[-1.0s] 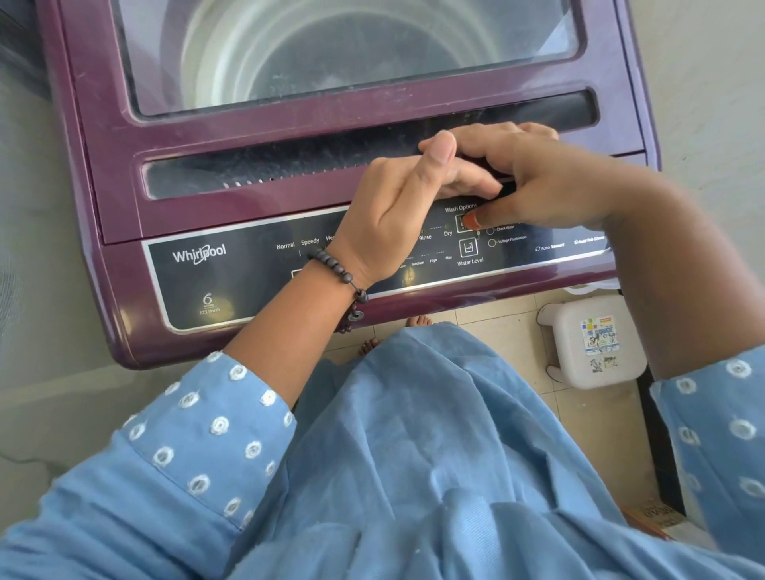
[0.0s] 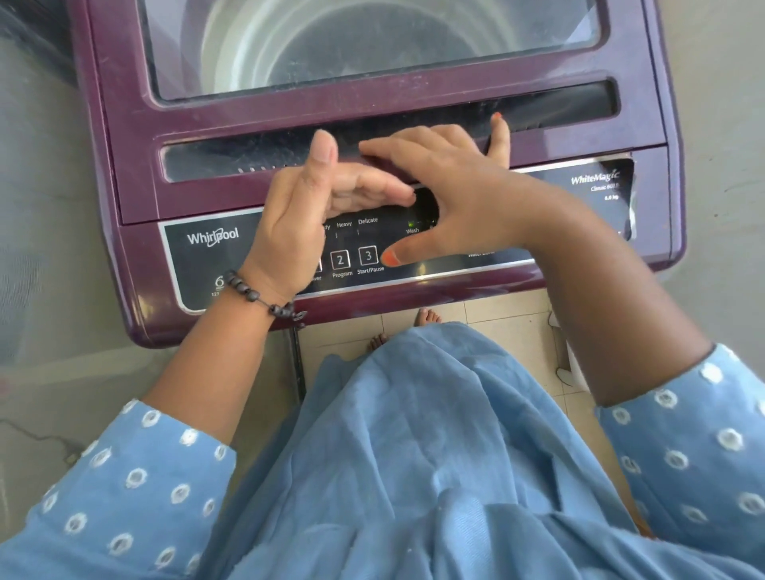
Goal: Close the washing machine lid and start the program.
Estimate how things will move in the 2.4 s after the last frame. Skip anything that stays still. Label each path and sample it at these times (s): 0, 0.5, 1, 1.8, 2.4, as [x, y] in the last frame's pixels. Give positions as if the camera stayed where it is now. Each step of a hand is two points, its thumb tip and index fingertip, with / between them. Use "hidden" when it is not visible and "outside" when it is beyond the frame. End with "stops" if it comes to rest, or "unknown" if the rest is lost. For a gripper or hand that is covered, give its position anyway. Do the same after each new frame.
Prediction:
left hand: [318, 129]/[405, 182] [303, 151]/[395, 193] [287, 157]/[380, 194] [285, 174]/[376, 205] [329, 193]/[413, 229]
right hand: [381, 256]/[363, 141] [369, 265]/[345, 152] [354, 264]/[333, 154] [355, 273]/[333, 161] [353, 265]/[357, 177]

